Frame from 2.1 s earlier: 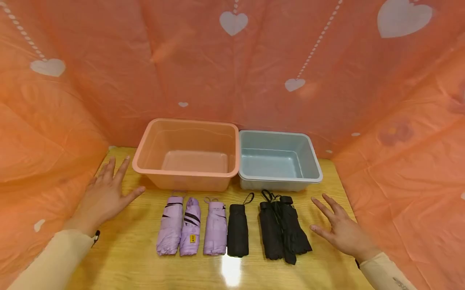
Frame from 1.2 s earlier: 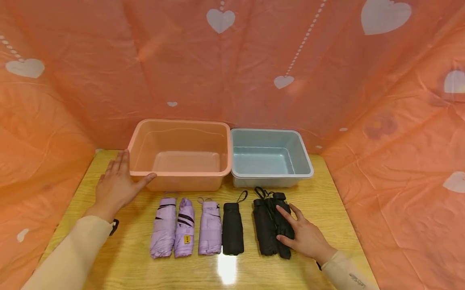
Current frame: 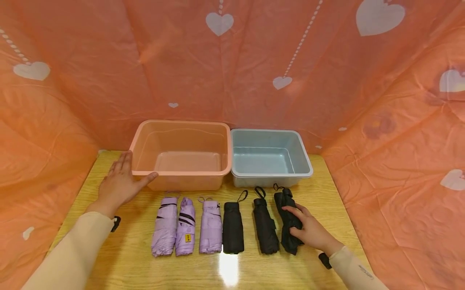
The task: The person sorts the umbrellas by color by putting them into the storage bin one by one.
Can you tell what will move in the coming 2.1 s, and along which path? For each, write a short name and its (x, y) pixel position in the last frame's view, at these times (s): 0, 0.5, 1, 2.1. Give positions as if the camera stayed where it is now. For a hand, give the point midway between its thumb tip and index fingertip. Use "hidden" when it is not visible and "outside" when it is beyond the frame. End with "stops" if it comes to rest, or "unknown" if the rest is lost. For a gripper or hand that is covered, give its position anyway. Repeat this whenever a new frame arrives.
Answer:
loosely folded black umbrella: (289, 221) (302, 220) (301, 183) (262, 148)
right hand: (284, 219) (297, 219) (298, 182) (257, 146)

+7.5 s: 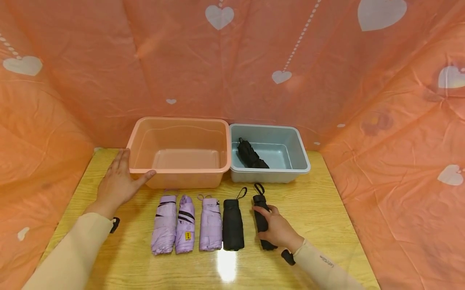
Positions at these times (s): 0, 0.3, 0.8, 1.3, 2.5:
folded black umbrella: (264, 222) (265, 223) (272, 225) (283, 197) (270, 151)
right hand: (253, 222) (254, 221) (260, 223) (272, 192) (261, 148)

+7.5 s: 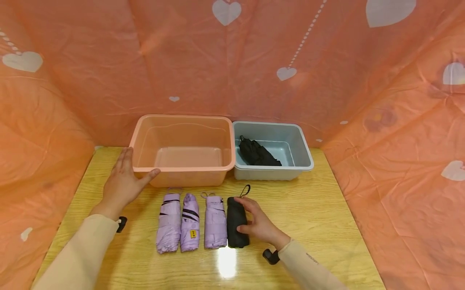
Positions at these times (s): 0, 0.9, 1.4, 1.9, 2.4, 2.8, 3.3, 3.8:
compact folded black umbrella: (238, 222) (236, 222) (237, 223) (244, 221) (249, 220) (251, 219) (268, 203) (281, 151)
right hand: (233, 214) (225, 223) (225, 222) (234, 217) (242, 219) (245, 211) (261, 197) (273, 144)

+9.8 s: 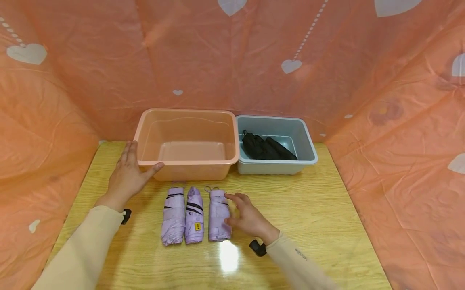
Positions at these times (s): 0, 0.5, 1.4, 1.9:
folded lilac umbrella: (219, 215) (218, 215) (224, 214) (235, 222)
right hand: (222, 208) (208, 215) (215, 212) (227, 217)

